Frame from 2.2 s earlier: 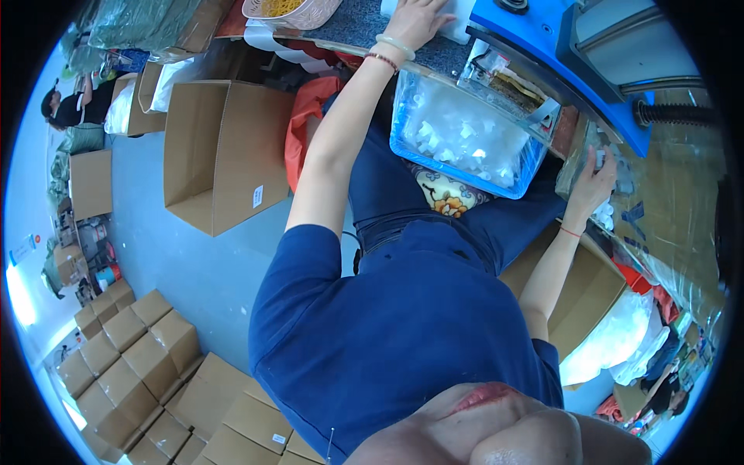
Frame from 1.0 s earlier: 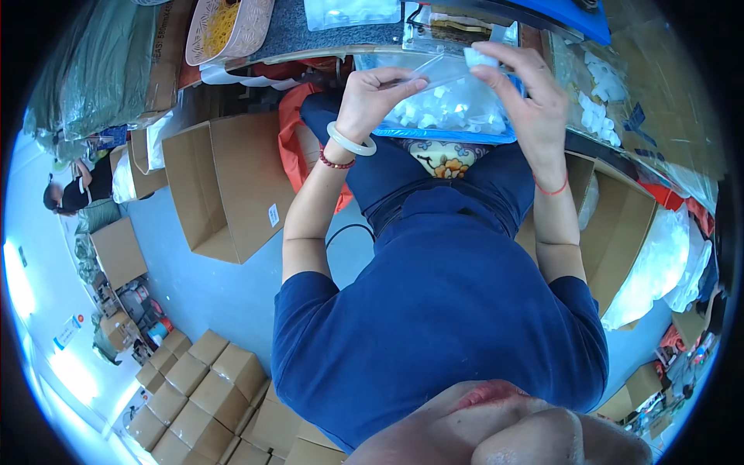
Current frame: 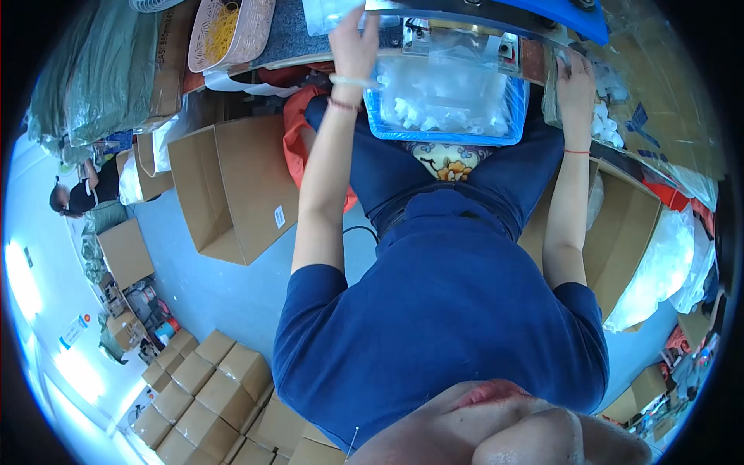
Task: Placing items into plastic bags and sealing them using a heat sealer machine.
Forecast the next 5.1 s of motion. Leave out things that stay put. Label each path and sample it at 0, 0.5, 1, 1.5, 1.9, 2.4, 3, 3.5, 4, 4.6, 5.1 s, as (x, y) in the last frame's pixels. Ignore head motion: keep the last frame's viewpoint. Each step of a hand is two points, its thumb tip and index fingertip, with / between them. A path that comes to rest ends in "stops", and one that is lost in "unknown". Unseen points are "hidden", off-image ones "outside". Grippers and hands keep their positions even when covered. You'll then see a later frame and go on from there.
clear plastic pouch: (341, 17) (354, 37) (447, 76) (463, 95) (458, 72) (460, 69) hidden hidden hidden hidden hidden
clear plastic pouch: hidden hidden hidden hidden hidden (356, 45) (449, 94) (461, 73) (457, 68) hidden hidden
clear plastic pouch: hidden hidden hidden hidden hidden hidden hidden hidden (361, 22) (431, 68) (454, 100)
white plastic spout: (565, 57) (584, 70) (490, 62) (476, 45) hidden hidden hidden hidden hidden hidden hidden
white plastic spout: hidden hidden hidden hidden hidden (564, 75) (475, 85) (478, 41) hidden hidden hidden
white plastic spout: hidden hidden hidden hidden hidden hidden hidden hidden (575, 55) (493, 92) (480, 85)
left hand: (390, 18)/(378, 5) (373, 54)/(376, 41) (426, 81)/(426, 73) (451, 80)/(461, 83) (434, 60)/(439, 58) (365, 54)/(363, 46) (447, 109)/(449, 104) (453, 53)/(463, 53) (396, 62)/(381, 30) (400, 70)/(399, 60) (445, 110)/(452, 110)
right hand: (562, 58)/(569, 46) (573, 66)/(585, 61) (491, 81)/(496, 62) (509, 58)/(513, 42) (575, 83)/(580, 74) (558, 83)/(566, 70) (476, 85)/(476, 69) (580, 67)/(592, 60) (575, 67)/(577, 56) (496, 101)/(497, 85) (482, 93)/(481, 76)

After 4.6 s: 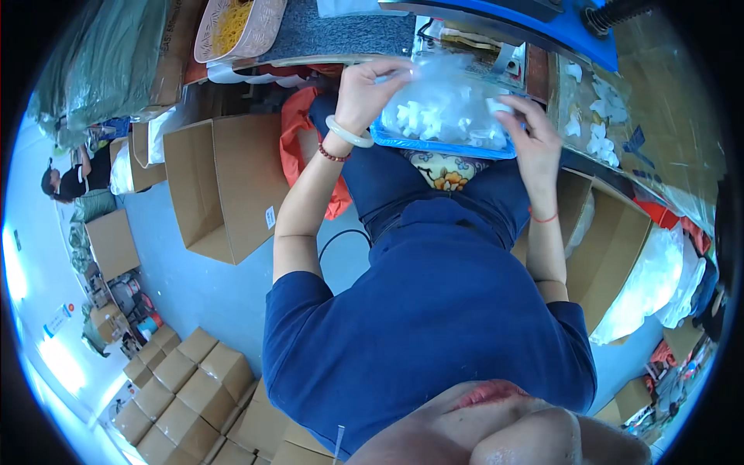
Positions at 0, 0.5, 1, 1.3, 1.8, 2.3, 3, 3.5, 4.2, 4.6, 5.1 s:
clear plastic pouch: (439, 79) (460, 112) (467, 86) (464, 74) (464, 74) hidden hidden hidden hidden hidden hidden
clear plastic pouch: hidden hidden hidden hidden (403, 61) (367, 45) (458, 106) (472, 82) (465, 79) hidden hidden
clear plastic pouch: hidden hidden hidden hidden hidden hidden hidden (348, 1) (365, 42) (429, 72) (458, 106)
white plastic spout: hidden hidden hidden hidden (526, 98) (485, 92) (485, 101) hidden hidden hidden hidden
white plastic spout: hidden hidden hidden hidden hidden hidden hidden hidden (586, 105) (507, 107) (482, 93)
left hand: (409, 78)/(408, 68) (451, 122)/(456, 122) (460, 73)/(470, 77) (392, 13)/outside (392, 67)/(391, 59) (382, 59)/(389, 49) (449, 116)/(450, 110) (465, 64)/(474, 70) (383, 62)/(384, 47) (403, 76)/(401, 67) (444, 116)/(448, 113)
right hand: (501, 116)/(503, 100) (489, 107)/(488, 91) (567, 77)/(568, 63) (567, 74)/(574, 64) (530, 104)/(534, 89) (488, 106)/(491, 88) (491, 108)/(491, 90) (575, 120)/(580, 114) (583, 97)/(589, 89) (516, 110)/(519, 94) (489, 99)/(486, 80)

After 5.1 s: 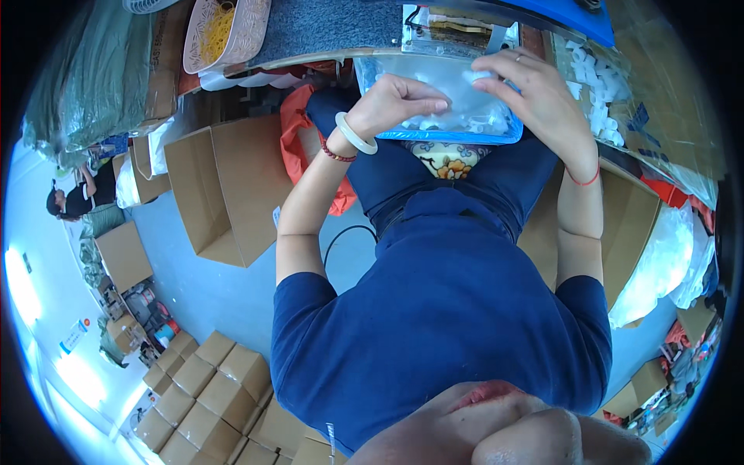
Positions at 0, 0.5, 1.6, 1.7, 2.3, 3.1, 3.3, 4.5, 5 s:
clear plastic pouch: (451, 94) (469, 71) hidden hidden hidden hidden hidden hidden hidden
white plastic spout: (478, 78) (490, 45) (476, 72) (482, 77) hidden hidden hidden hidden hidden
large clear bag of spouted pouches: (442, 113) (442, 113) (443, 105) (443, 106) (435, 122) (438, 102) (439, 97) (446, 99) (437, 97)
left hand: (439, 105)/(443, 101) (455, 59)/(466, 64) (374, 78)/(368, 81) (368, 83)/(361, 88) (298, 156)/(290, 161) (465, 125)/(478, 117) (455, 121)/(465, 119) (434, 99)/(433, 91) (451, 114)/(460, 114)
right hand: (483, 84)/(478, 65) (526, 76)/(526, 62) (515, 88)/(515, 85) (518, 93)/(519, 91) (578, 170)/(576, 157) (478, 134)/(476, 117) (466, 103)/(463, 97) (472, 77)/(467, 79) (469, 107)/(468, 99)

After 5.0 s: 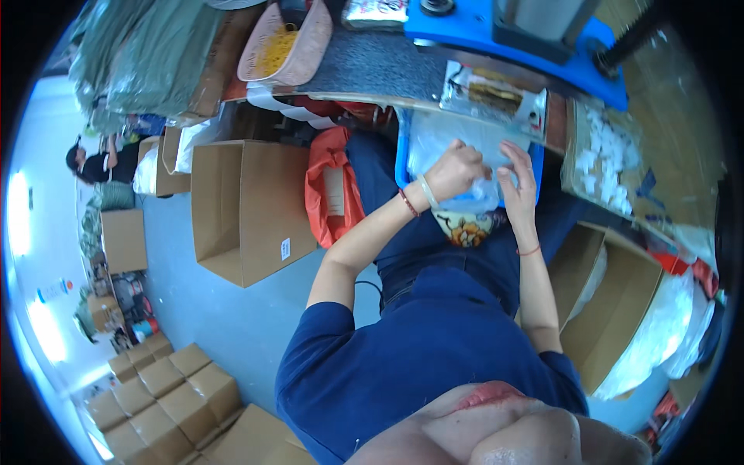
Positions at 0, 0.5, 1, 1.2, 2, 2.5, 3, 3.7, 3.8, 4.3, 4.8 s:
large clear bag of spouted pouches: (465, 157) (460, 149) (466, 153) (467, 158) (477, 171) (569, 316) (572, 329) hidden hidden hidden hidden
large clear empty liner bag: hidden hidden hidden hidden hidden (506, 179) (468, 152) (471, 153) (470, 156) (469, 156) (461, 157)
left hand: (475, 175)/(483, 176) (471, 171)/(476, 166) (458, 154)/(456, 150) (464, 171)/(457, 167) (462, 217)/(465, 214) (450, 286)/(475, 288) (460, 180)/(458, 171) (460, 181)/(455, 172) (461, 179)/(455, 168) (458, 150)/(452, 145) (412, 124)/(413, 116)
right hand: (493, 169)/(493, 162) (484, 168)/(483, 161) (471, 160)/(469, 151) (492, 163)/(491, 159) (501, 237)/(509, 221) (603, 391)/(620, 384) (566, 353)/(570, 346) (477, 178)/(480, 175) (472, 179)/(476, 174) (475, 163)/(484, 158) (494, 149)/(498, 141)

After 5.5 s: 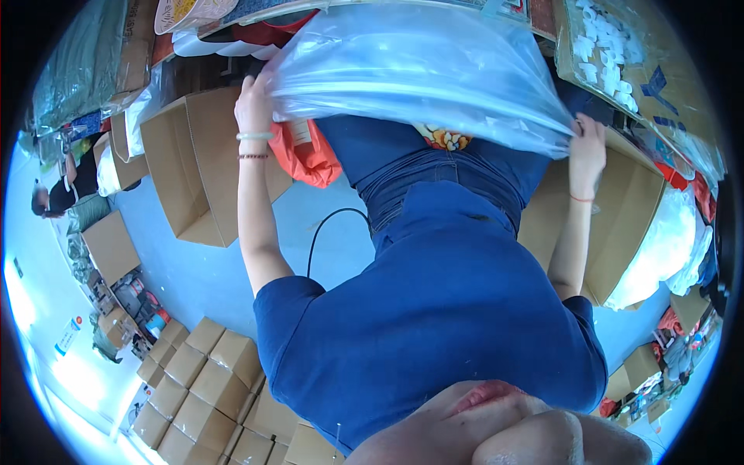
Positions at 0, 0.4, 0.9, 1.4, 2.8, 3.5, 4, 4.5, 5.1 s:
large clear empty liner bag: (418, 76) (436, 73) (437, 78) (436, 82) (439, 56) (451, 54) (463, 40) (458, 52) (473, 53)
left hand: (271, 88)/(277, 72) (304, 88)/(307, 70) (298, 89)/(308, 83) (334, 74)/(344, 71) (346, 9)/(342, 10) outside outside (303, 131)/(306, 128) (316, 153)/(322, 154)
right hand: (571, 120)/(576, 113) (577, 114)/(580, 103) (581, 126)/(576, 117) (544, 96)/(533, 91) outside (446, 21)/(443, 14) (433, 34)/(434, 28) (445, 50)/(452, 50) (452, 69)/(455, 66)

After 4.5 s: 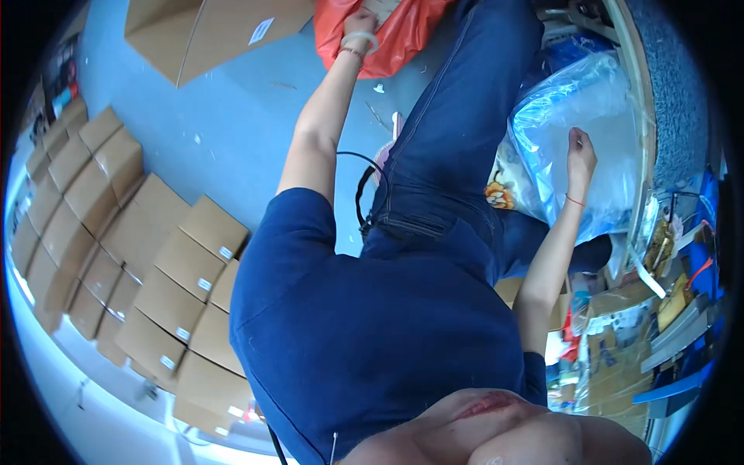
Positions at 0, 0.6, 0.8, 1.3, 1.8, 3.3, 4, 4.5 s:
large clear empty liner bag: (575, 145) (581, 162) (580, 158) stops
stack of flat translucent pouches: hidden hidden hidden (383, 17) (551, 195) (603, 200) outside (550, 114)
left hand: (376, 12)/(381, 10) (353, 28)/(356, 32) (357, 29)/(356, 37) (357, 31)/(362, 22) (493, 172)/(500, 128) (569, 215)/(583, 179) (365, 52)/(311, 2) (465, 142)/(498, 149)
right hand: (572, 131)/(573, 132) (556, 144)/(559, 140) (551, 142)/(555, 139) (557, 147)/(561, 133) (567, 208)/(569, 173) (600, 259)/(614, 260) unknown

